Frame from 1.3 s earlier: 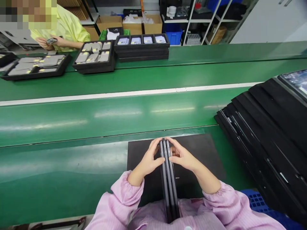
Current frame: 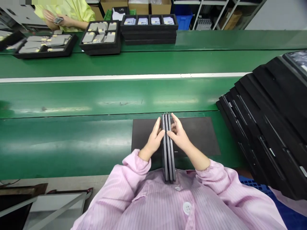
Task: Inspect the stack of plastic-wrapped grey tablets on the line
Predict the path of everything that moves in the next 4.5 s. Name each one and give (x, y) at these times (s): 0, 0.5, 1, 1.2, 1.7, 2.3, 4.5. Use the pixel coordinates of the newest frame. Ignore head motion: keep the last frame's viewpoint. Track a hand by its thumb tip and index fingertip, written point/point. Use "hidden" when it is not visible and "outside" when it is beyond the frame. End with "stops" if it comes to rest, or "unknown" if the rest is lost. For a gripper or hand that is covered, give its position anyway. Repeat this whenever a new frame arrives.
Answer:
stack of plastic-wrapped grey tablets: (168, 148) (173, 160) (176, 156) (176, 151) (173, 137) (181, 134) (212, 205)
left hand: (165, 133)/(161, 120) (163, 134)/(173, 127) (167, 120)/(178, 128) (165, 113)/(176, 122) (161, 102)/(172, 110) (165, 103)/(170, 111) unknown
right hand: (166, 135)/(170, 118) (182, 138)/(173, 121) (179, 120)/(172, 111) (177, 115)/(170, 108) (174, 104)/(168, 101) (178, 123)/(174, 113) (196, 182)/(192, 94)

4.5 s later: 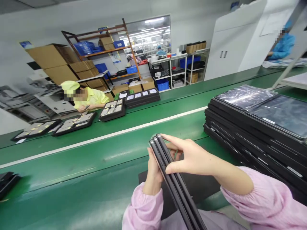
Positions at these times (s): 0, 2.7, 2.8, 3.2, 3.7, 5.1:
stack of plastic-wrapped grey tablets: (176, 184) (179, 173) (179, 178) (177, 184) (178, 176) (156, 181)
grey tablet with black screen: hidden hidden hidden (177, 185) (179, 177) (209, 156)
clear plastic sleeve: hidden hidden hidden (179, 183) (143, 190) hidden
right hand: (164, 173)/(156, 134) (187, 158)/(188, 147) (186, 149)/(185, 144) (195, 159)/(204, 164) outside (202, 166)/(196, 157)

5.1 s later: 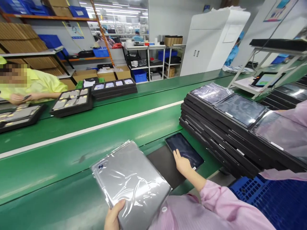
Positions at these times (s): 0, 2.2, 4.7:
stack of plastic-wrapped grey tablets: (132, 187) (147, 184) hidden
grey tablet with black screen: (185, 150) (171, 159) hidden
left hand: (126, 200)/(123, 199) outside/(139, 204) unknown
right hand: (178, 161)/(173, 152) (171, 180)/(178, 188) unknown

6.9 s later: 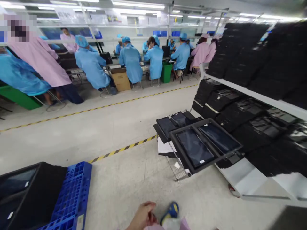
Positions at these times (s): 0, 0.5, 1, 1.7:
left hand: (158, 203)/(154, 207) (149, 168)/(148, 169) (155, 153)/(155, 154) (159, 148)/(160, 148)
right hand: (187, 204)/(187, 204) (158, 154)/(159, 155) (162, 145)/(162, 146) unknown

